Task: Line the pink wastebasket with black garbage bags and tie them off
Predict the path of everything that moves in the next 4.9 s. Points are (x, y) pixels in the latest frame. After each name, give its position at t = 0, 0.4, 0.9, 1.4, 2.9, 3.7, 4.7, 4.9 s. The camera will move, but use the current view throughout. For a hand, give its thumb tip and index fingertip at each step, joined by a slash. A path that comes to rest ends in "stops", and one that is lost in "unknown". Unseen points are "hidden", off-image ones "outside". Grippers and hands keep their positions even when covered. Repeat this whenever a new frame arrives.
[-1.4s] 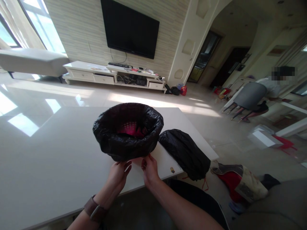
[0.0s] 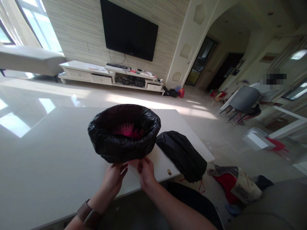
black garbage bag with red drawstring: (124, 144) (124, 144) (125, 144) (125, 144) (132, 143) (131, 143) (128, 143) (128, 143)
left hand: (125, 161)/(123, 158) (125, 162)/(123, 158) (125, 161)/(123, 158) (126, 161)/(123, 158) (107, 158)/(106, 159) (96, 158)/(97, 155) (130, 163)/(127, 161) (134, 163)/(133, 163)
right hand: (139, 158)/(141, 161) (139, 157)/(140, 162) (138, 158)/(138, 161) (139, 158)/(140, 161) (140, 156)/(142, 158) (146, 156)/(148, 156) (138, 160)/(139, 160) (137, 161)/(138, 161)

